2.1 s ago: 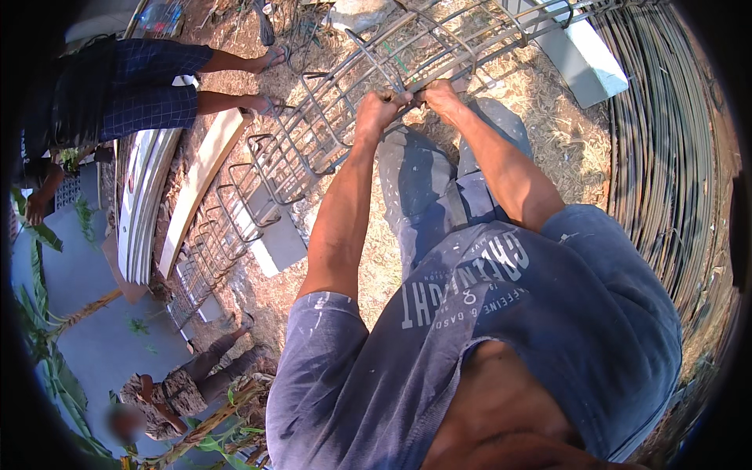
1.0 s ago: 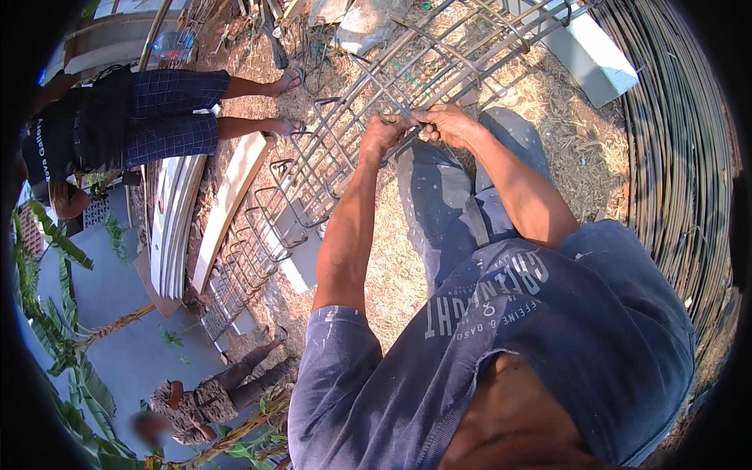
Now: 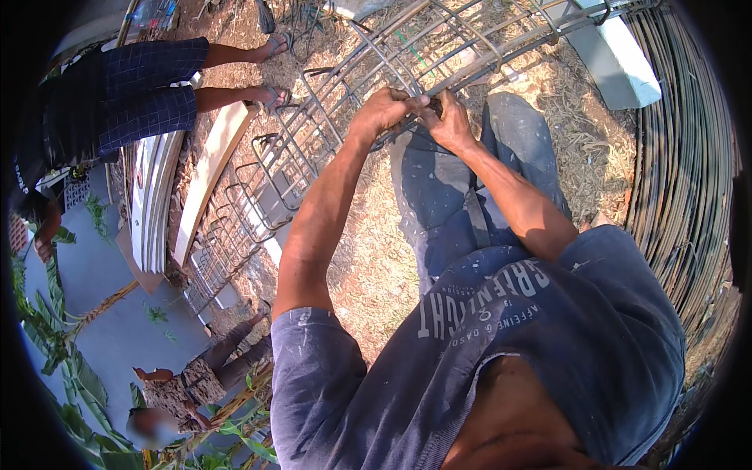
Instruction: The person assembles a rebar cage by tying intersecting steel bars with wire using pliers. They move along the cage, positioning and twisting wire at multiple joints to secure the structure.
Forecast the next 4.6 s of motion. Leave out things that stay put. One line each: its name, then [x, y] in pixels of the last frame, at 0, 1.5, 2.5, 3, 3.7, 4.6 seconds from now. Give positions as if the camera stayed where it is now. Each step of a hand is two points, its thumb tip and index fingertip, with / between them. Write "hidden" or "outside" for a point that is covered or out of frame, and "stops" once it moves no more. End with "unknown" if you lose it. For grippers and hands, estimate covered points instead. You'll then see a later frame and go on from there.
left hand: [429, 103]/[413, 111] [409, 105]/[408, 101] [431, 103]/[428, 101] [420, 101]/[418, 96] [418, 101]/[413, 98] [646, 83]/[640, 69]
right hand: [422, 108]/[431, 99] [419, 111]/[430, 104] [431, 92]/[438, 81] [425, 108]/[430, 109] [599, 242]/[596, 247] [693, 91]/[694, 92]

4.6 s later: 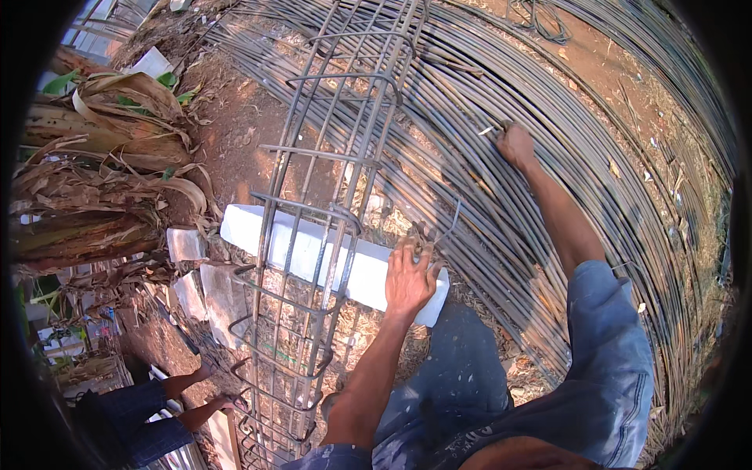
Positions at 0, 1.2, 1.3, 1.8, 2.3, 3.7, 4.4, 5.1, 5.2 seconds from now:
steel tying pliers: [503, 127] [481, 291] [421, 369] [315, 427] [300, 429] [299, 424] [307, 436] [370, 437] [380, 442]
left hand: [437, 262]/[425, 245] [425, 417]/[422, 412] [377, 428]/[382, 422] [301, 440]/[305, 425] [308, 438]/[304, 430] [293, 422]/[283, 419] [299, 428]/[287, 431] [380, 446]/[353, 444] [389, 451]/[358, 455]
right hand: [503, 133]/[506, 127] [472, 306]/[478, 293] [425, 387]/[424, 360] [331, 438]/[320, 419] [309, 443]/[300, 419] [303, 437]/[279, 421] [320, 454]/[317, 436] [394, 443]/[410, 435] [402, 442]/[423, 437]

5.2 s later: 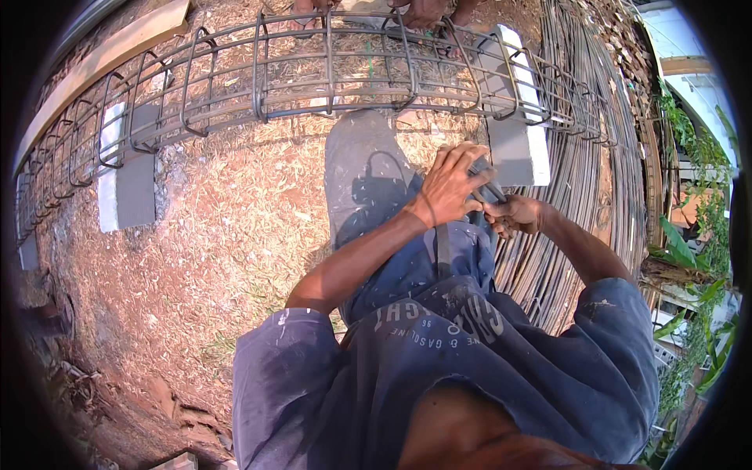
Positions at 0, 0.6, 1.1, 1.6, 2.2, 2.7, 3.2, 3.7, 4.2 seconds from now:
steel tying pliers: [484, 182] [435, 214] [475, 193] [488, 242] [514, 237] [517, 222] [515, 215] stops
thin tie wire: hidden [404, 210] [380, 202] [416, 189] [439, 171] [434, 182] [448, 174] [425, 164] hidden
left hand: [483, 197]/[494, 164] [411, 173]/[416, 175] [384, 170]/[385, 167] [414, 170]/[418, 169] [445, 159]/[447, 148] [433, 170]/[436, 173] [452, 164]/[449, 173] [428, 152]/[425, 159] [438, 55]/[434, 69]
right hand: [484, 205]/[492, 220] [447, 245]/[439, 270] [476, 235]/[456, 226] [479, 257]/[483, 260] [510, 240]/[499, 239] [501, 223]/[494, 222] [494, 219]/[491, 215] stops

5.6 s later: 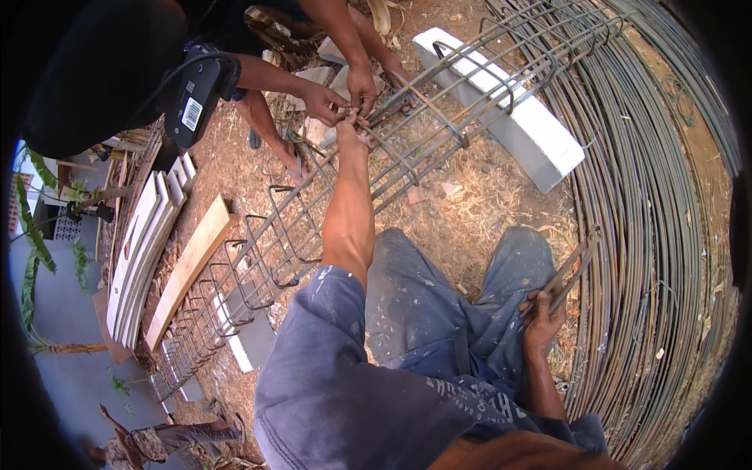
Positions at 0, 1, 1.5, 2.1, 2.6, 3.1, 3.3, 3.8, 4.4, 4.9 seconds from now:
steel tying pliers: [572, 267] [551, 247] [574, 310] [557, 398] [629, 415] [622, 363] hidden hidden hidden hidden
left hand: [351, 112]/[355, 112] [424, 280]/[411, 286] [435, 326]/[430, 319] [379, 449]/[370, 440] [269, 394]/[290, 392] [290, 445]/[301, 442] [293, 456]/[306, 452] [315, 443]/[321, 442] [298, 412]/[310, 392] [422, 230]/[438, 215]
right hand: [543, 294]/[552, 279] [529, 268]/[534, 260] [530, 336]/[547, 323] [518, 433]/[521, 429] [592, 445]/[588, 447] [608, 410]/[600, 415] [606, 408]/[601, 413] [621, 379]/[615, 388] [625, 411]/[617, 420] [657, 382]/[650, 398]

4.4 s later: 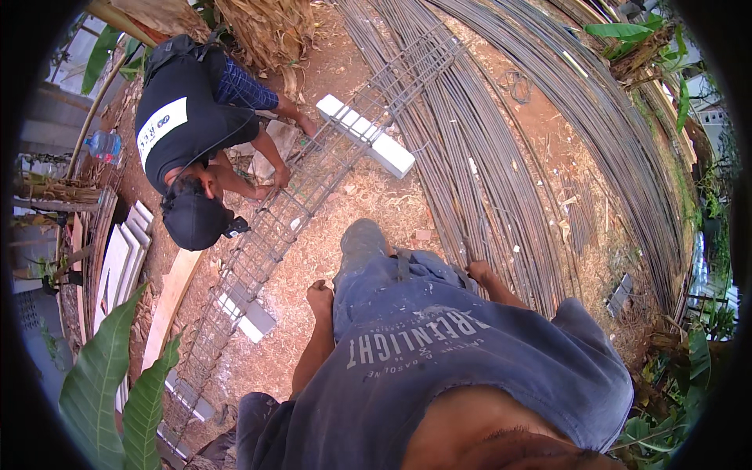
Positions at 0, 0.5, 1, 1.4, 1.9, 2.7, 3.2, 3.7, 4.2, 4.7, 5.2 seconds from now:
steel tying pliers: hidden hidden hidden hidden [553, 104] [494, 96] [464, 106] [404, 112] [421, 118] [438, 126] [449, 91]
left hand: [323, 287]/[323, 280] [343, 213]/[347, 207] [373, 141]/[377, 137] [396, 124]/[392, 118] [468, 86]/[456, 83] [446, 187]/[442, 186] [471, 189]/[466, 196] [501, 190]/[499, 202] [496, 196]/[494, 207] [490, 194]/[488, 205] [512, 174]/[513, 184]
right hand: [464, 266]/[466, 273] [475, 249]/[478, 258] [503, 205]/[505, 217] [540, 168]/[546, 179] [556, 108]/[561, 115] [507, 96]/[515, 104] [473, 108]/[478, 115] [405, 114]/[410, 118] [405, 134]/[406, 134] [440, 133]/[442, 138] [456, 88]/[453, 86]

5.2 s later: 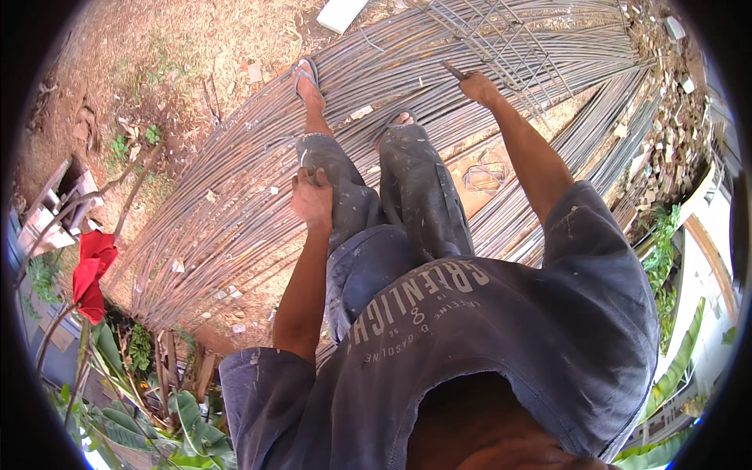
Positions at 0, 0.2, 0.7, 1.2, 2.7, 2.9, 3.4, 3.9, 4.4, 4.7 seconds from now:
steel tying pliers: [457, 74] [455, 29] [449, 4] [505, 67] [510, 75] [512, 70] [504, 80] [456, 141] [428, 124] [428, 124]
left hand: [320, 170]/[309, 173] [311, 246]/[310, 252] [367, 302]/[366, 306] [374, 308]/[373, 308] [361, 301]/[362, 297] [359, 300]/[358, 298] [338, 290]/[336, 289] [333, 291]/[334, 291] [327, 274]/[329, 270] [333, 273]/[339, 267]
right hand: [462, 83]/[467, 82] [468, 39]/[464, 27] [468, 13]/[456, 2] [521, 77]/[519, 61] [524, 87]/[522, 73] [521, 85]/[519, 71] [498, 88]/[501, 80] [453, 147]/[456, 140] [407, 216]/[407, 206] [352, 283]/[346, 273]

